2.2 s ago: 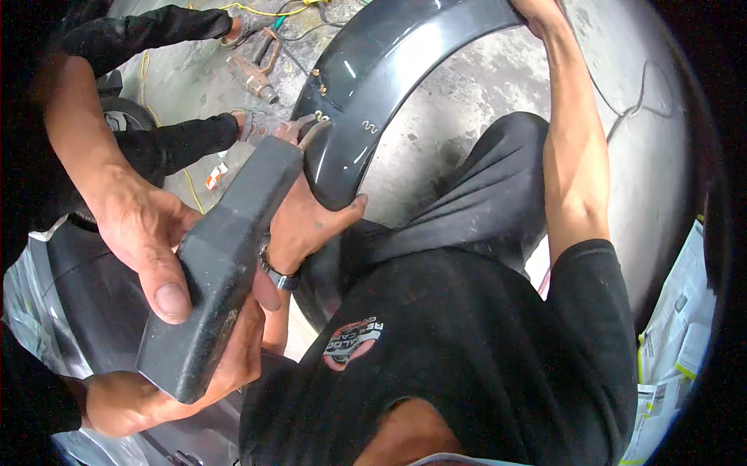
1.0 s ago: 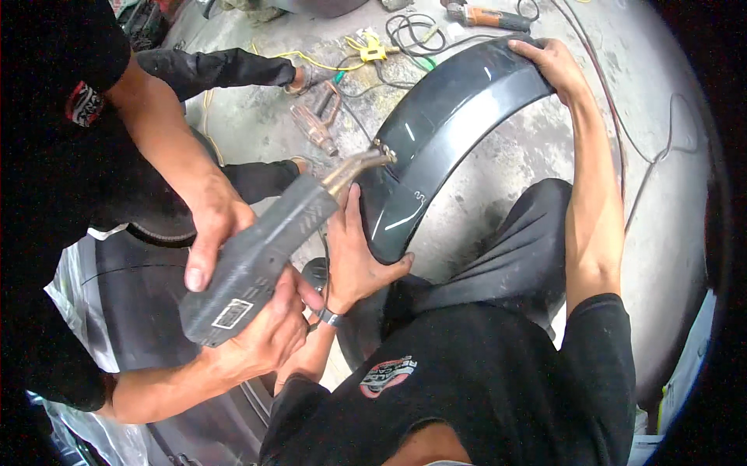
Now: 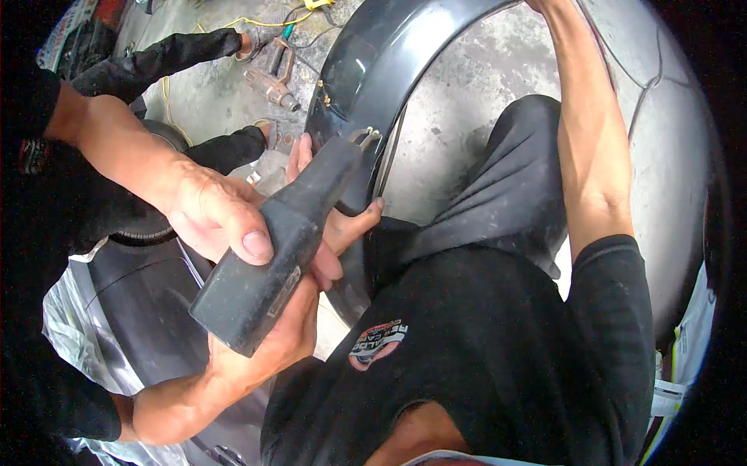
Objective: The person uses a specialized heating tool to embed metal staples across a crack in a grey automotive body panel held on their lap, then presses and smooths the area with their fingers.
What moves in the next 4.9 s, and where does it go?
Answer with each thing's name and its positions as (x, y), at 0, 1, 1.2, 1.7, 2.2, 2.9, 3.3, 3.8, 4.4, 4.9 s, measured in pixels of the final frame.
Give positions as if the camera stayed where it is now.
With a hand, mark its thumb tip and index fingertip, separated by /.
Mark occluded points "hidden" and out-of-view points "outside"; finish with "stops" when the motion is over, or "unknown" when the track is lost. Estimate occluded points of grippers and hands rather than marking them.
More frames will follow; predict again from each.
left hand: (377, 202)/(338, 148) (376, 201)/(341, 142) (376, 202)/(339, 144) (374, 202)/(330, 140) (374, 201)/(335, 140) stops

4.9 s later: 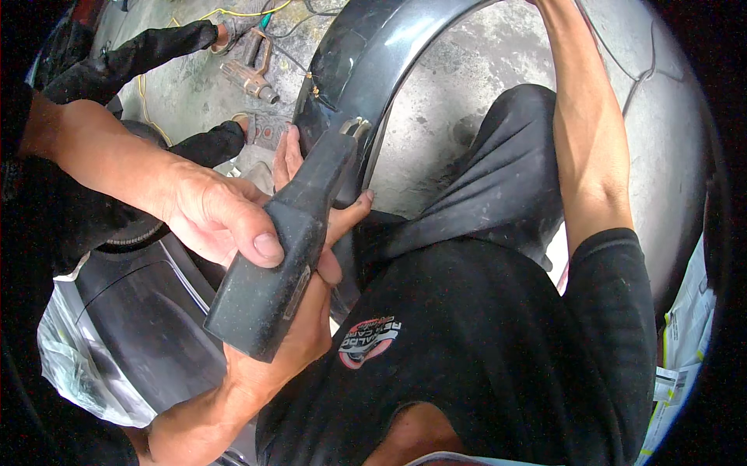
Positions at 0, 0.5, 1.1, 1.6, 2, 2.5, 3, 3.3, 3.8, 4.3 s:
grey curved automotive body panel: (364, 50) (363, 47) (365, 50) (362, 59) (369, 70) (370, 71) (400, 62) (397, 62) (365, 68) (360, 62)

